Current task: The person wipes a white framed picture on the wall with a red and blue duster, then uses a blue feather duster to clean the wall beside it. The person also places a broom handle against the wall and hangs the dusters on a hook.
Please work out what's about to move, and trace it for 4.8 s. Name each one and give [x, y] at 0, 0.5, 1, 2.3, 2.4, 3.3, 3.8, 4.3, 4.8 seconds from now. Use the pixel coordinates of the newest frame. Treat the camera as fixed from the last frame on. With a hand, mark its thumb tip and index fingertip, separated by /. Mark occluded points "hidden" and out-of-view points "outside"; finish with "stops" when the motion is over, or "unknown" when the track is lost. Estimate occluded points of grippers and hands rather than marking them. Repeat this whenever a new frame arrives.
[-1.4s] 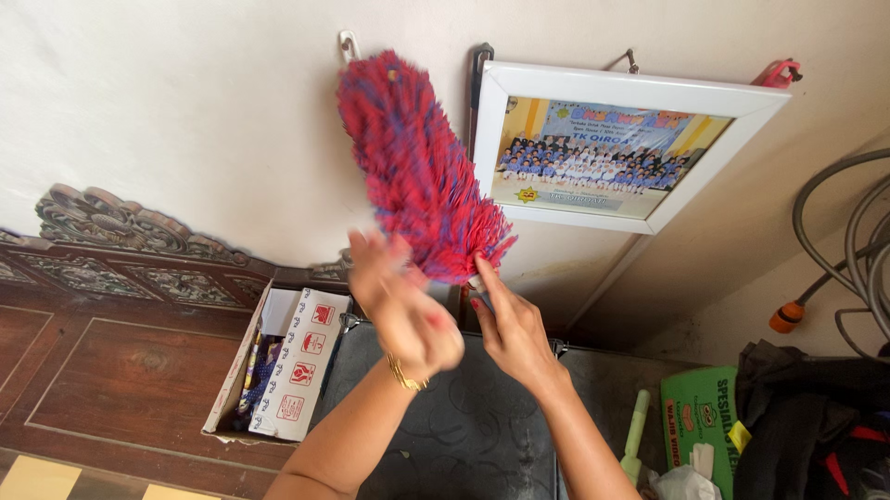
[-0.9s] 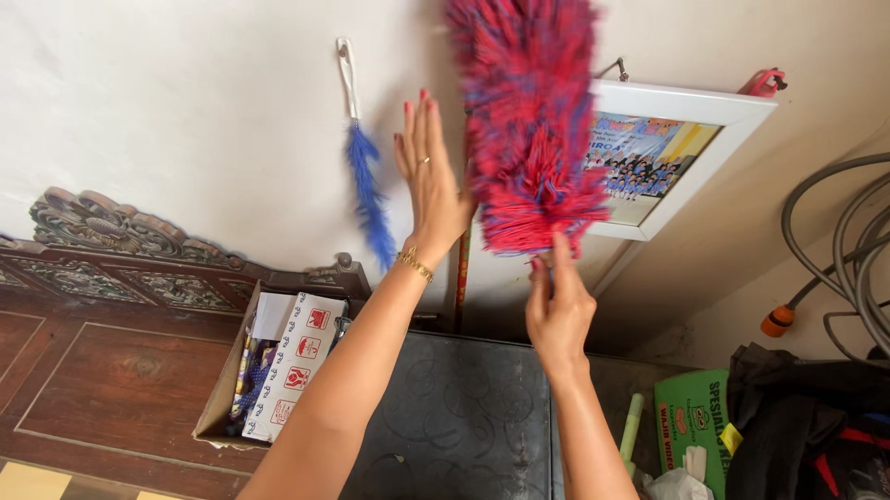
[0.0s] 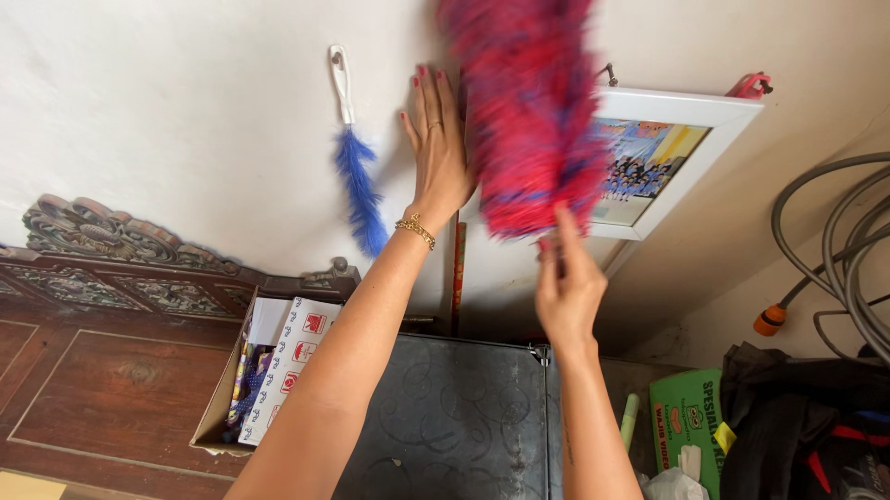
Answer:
red and blue fluffy duster: [528, 118] [532, 91] [564, 89] [737, 234] [761, 193] [502, 243] [493, 261] [488, 270] [526, 273]
left hand: [488, 136]/[444, 77] [485, 143]/[442, 79] [487, 141]/[436, 83] [497, 152]/[433, 86] [497, 152]/[433, 85] [467, 136]/[427, 86] [475, 145]/[427, 84] [491, 159]/[425, 87] [495, 170]/[425, 85]
right hand: [549, 244]/[564, 210] [565, 203]/[572, 167] [573, 204]/[591, 167] [635, 299]/[647, 288] [643, 283]/[642, 280] [557, 315]/[561, 288] [565, 297]/[553, 275] [556, 297]/[548, 278] [598, 301]/[597, 285]

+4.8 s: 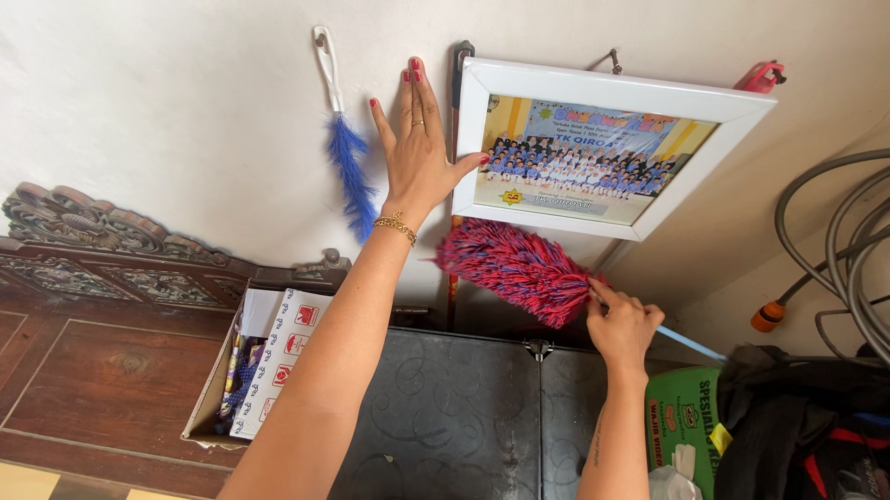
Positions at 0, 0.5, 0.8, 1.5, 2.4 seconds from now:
red and blue fluffy duster: [520, 269] [543, 271] [569, 275] [464, 256] [441, 200]
left hand: [490, 163]/[416, 73] [486, 167]/[415, 72] [487, 166]/[415, 73] [477, 140]/[404, 72] [430, 128]/[360, 81]
right hand: [592, 299]/[592, 283] [607, 290]/[608, 275] [626, 287]/[628, 279] [546, 291]/[548, 277] [518, 252]/[525, 238]

